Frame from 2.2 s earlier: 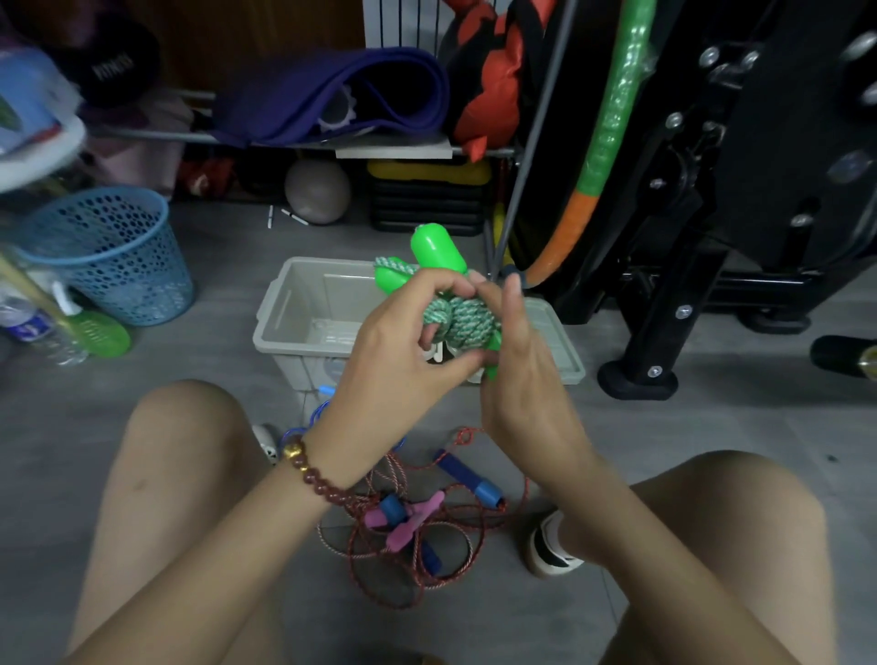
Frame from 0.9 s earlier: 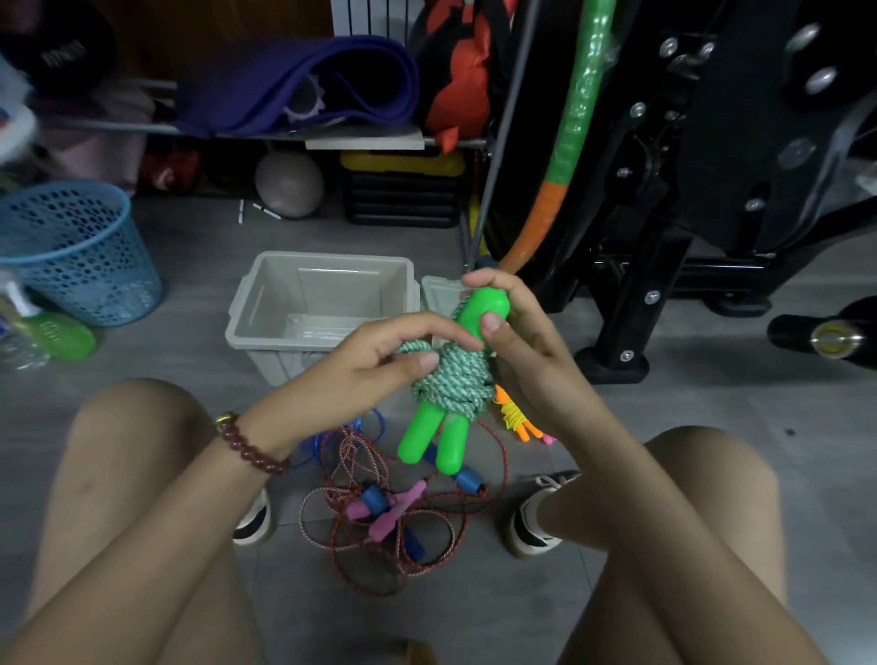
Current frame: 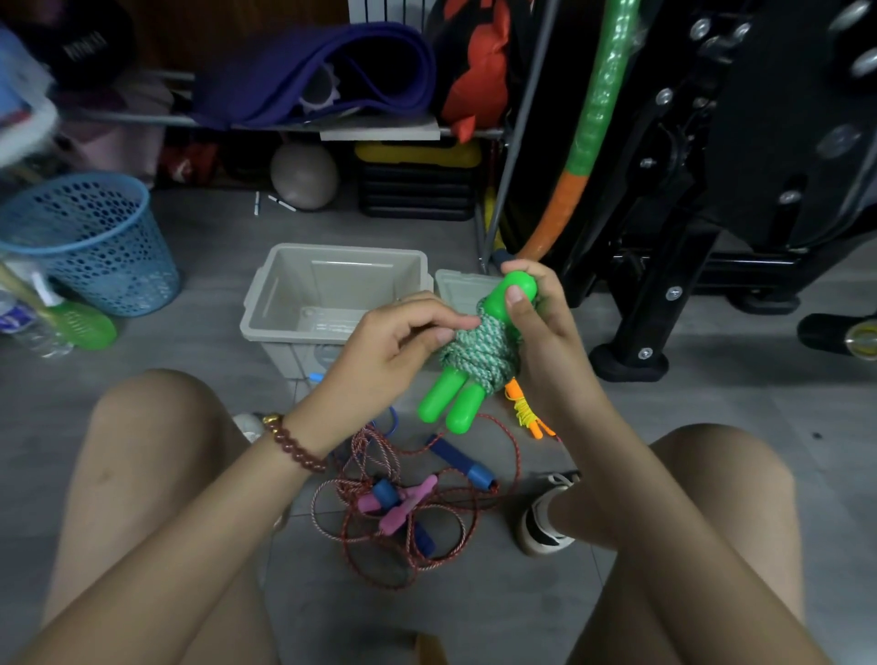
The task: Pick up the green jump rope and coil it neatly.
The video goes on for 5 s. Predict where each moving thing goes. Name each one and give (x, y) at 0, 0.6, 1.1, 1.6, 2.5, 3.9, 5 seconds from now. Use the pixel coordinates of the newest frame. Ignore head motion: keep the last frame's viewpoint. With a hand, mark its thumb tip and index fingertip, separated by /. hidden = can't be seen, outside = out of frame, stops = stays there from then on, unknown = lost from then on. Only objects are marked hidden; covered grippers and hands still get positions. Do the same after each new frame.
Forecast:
green jump rope: (480, 352) (484, 355) (478, 365) (474, 368) (461, 382) (472, 384) (475, 375)
left hand: (451, 329)/(480, 314) (464, 342)/(477, 323) (448, 353)/(479, 316) (442, 353)/(469, 315) (433, 363)/(441, 361) (447, 362)/(460, 351) (435, 354)/(453, 342)
right hand: (500, 293)/(494, 275) (498, 291)/(496, 275) (501, 303)/(492, 294) (498, 306)/(489, 298) (466, 316)/(463, 309) (482, 315)/(472, 315) (459, 310)/(461, 290)

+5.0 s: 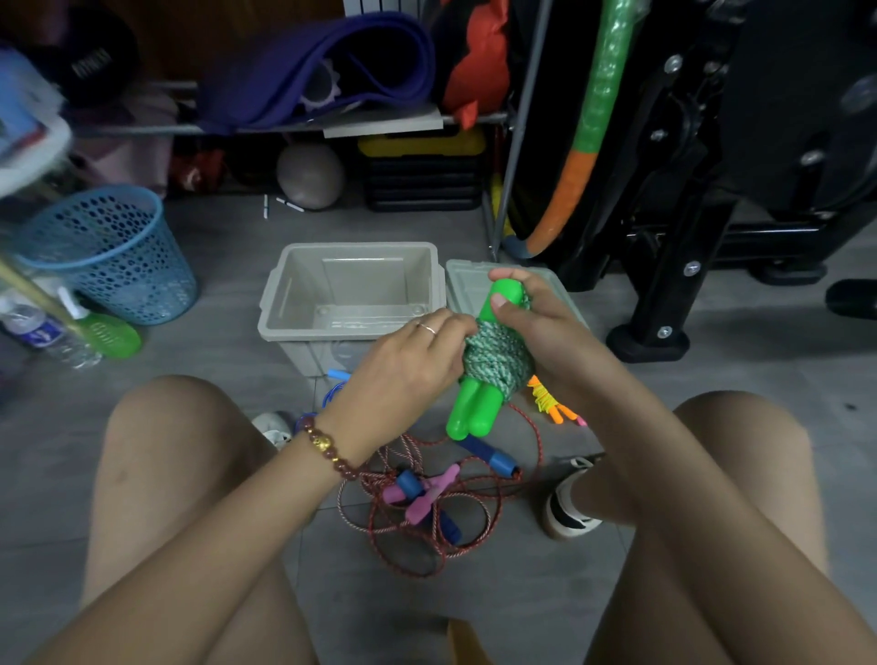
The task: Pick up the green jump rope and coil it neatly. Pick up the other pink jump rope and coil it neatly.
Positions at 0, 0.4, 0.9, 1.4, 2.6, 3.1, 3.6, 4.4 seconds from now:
green jump rope: (493, 358) (498, 347) (503, 341) (496, 342) (598, 297) (602, 310) (614, 345) (603, 395)
left hand: (453, 339)/(470, 326) (460, 331)/(473, 327) (479, 342)/(492, 327) (465, 326)/(457, 329) (564, 309)/(565, 308) (569, 327)/(565, 337) (574, 359)/(586, 345) (444, 422)/(460, 417)
right hand: (474, 294)/(475, 274) (486, 292)/(487, 265) (501, 285)/(493, 263) (483, 288)/(502, 263) (572, 331)/(585, 314) (592, 349)/(606, 317) (606, 370)/(622, 364) (508, 435)/(497, 420)

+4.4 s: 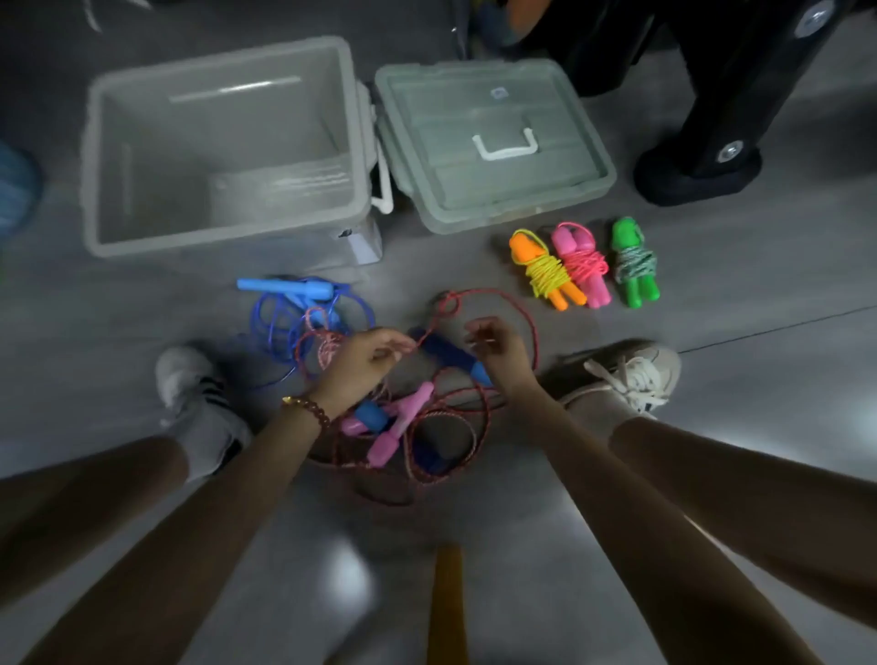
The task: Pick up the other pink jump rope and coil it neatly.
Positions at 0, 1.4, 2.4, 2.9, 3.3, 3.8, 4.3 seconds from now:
pink-handled jump rope with striped cord: (395, 421) (427, 156) (337, 58) outside (162, 201) outside (251, 240)
left hand: (395, 352)/(416, 342) (174, 385)/(190, 367) (189, 342)/(190, 364) (123, 260)/(116, 299) (26, 325)/(17, 303) (245, 332)/(250, 374) (40, 283)/outside
right hand: (490, 347)/(473, 330) (280, 239)/(298, 285) (166, 117)/(229, 215) unknown

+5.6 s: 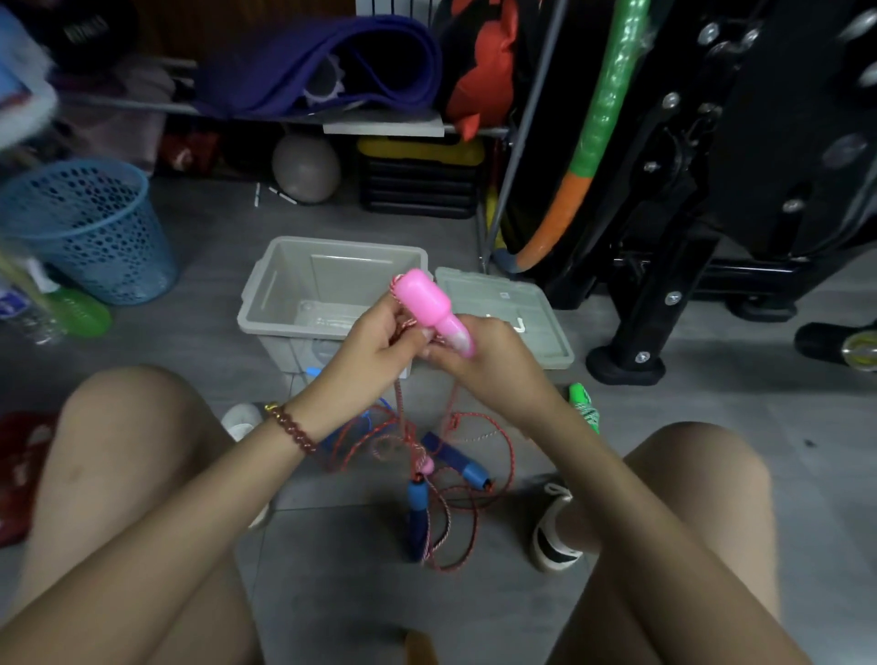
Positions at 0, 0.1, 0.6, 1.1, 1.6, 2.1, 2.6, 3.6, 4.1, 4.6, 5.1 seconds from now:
pink-handled jump rope with striped cord: (434, 313) (450, 297) (521, 291) (411, 323) (552, 282) (416, 320) (524, 286) (466, 293) (493, 291) (452, 318) (510, 311)
blue-handled jump rope with red cord: (445, 491) (445, 491) (445, 491) (445, 491) (445, 491) (445, 491) (445, 491) (445, 491) (428, 475) (436, 480) (436, 482)
left hand: (434, 326)/(438, 308) (436, 320)/(433, 311) (379, 396)/(382, 406) (382, 353)/(396, 347) (365, 412)/(370, 425) (394, 327)/(397, 330) (395, 404)/(399, 420) (426, 357)/(429, 367) (398, 359)/(412, 362) (442, 396)/(438, 351) (398, 392)/(427, 363)
right hand: (416, 351)/(439, 354) (431, 332)/(445, 346) (469, 296)/(474, 321) (388, 375)/(426, 343) (496, 283)/(504, 290) (419, 360)/(421, 366) (485, 277)/(470, 286) (438, 304)/(433, 296) (469, 315)/(479, 273) (449, 336)/(459, 343) (500, 297)/(500, 302)

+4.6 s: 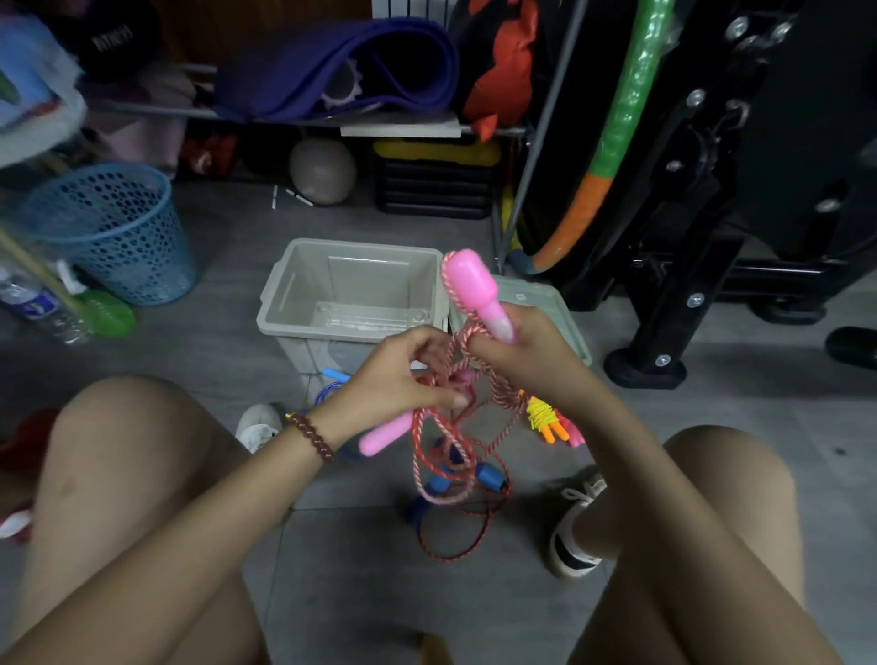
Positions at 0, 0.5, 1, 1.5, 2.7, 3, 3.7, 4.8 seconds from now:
pink-handled jump rope with striped cord: (474, 322) (532, 315) (580, 311) (551, 305) (462, 379) (485, 328) (445, 345) (434, 307)
left hand: (463, 401)/(459, 355) (418, 396)/(448, 367) (400, 349)/(409, 336) (481, 413)/(496, 391) (402, 288)/(401, 255) (453, 379)/(426, 295) (394, 298)/(408, 308) (423, 271)/(426, 230)
right hand: (471, 340)/(481, 348) (523, 301)/(523, 306) (569, 282)/(567, 294) (530, 272)/(535, 289) (430, 398)/(417, 389) (456, 337)/(456, 335) (455, 330)/(449, 333) (426, 314)/(438, 247)

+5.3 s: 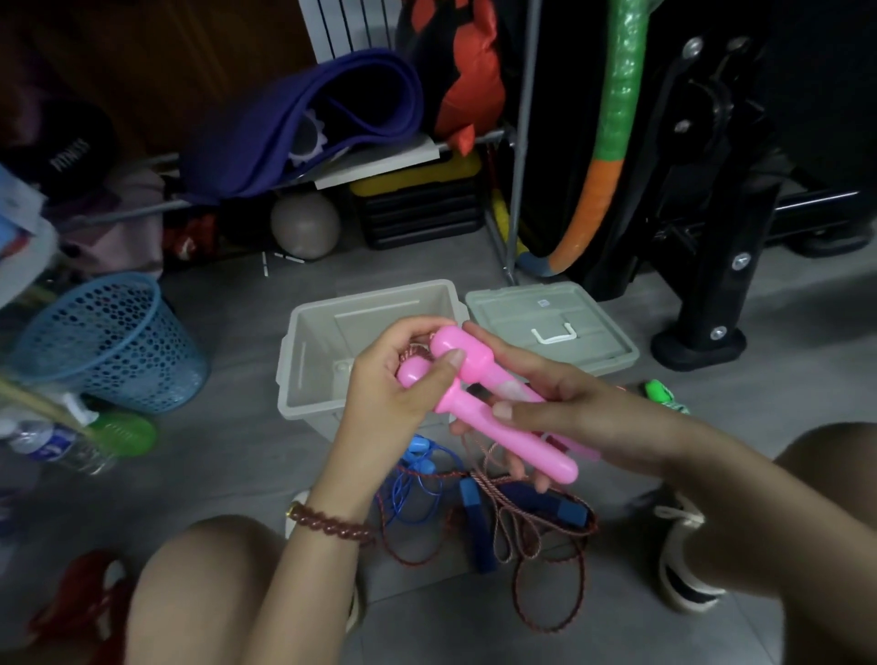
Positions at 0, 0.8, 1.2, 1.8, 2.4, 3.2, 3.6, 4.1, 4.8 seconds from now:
pink-handled jump rope with striped cord: (486, 400) (489, 412) (479, 393) (503, 333) (494, 399) (504, 358) (491, 373) (495, 467) (523, 480)
left hand: (463, 355)/(460, 327) (474, 352)/(457, 337) (464, 349)/(459, 337) (489, 353)/(515, 375) (510, 411)/(487, 423) (468, 355)/(497, 365) (505, 409)/(495, 417) (490, 427)/(458, 427) (507, 423)/(509, 393)
right hand: (492, 418)/(462, 322) (524, 463)/(456, 345) (506, 446)/(462, 329) (525, 384)/(509, 270) (534, 417)/(472, 350) (513, 401)/(472, 338) (508, 406)/(501, 356) (537, 464)/(492, 438) (564, 505)/(527, 455)

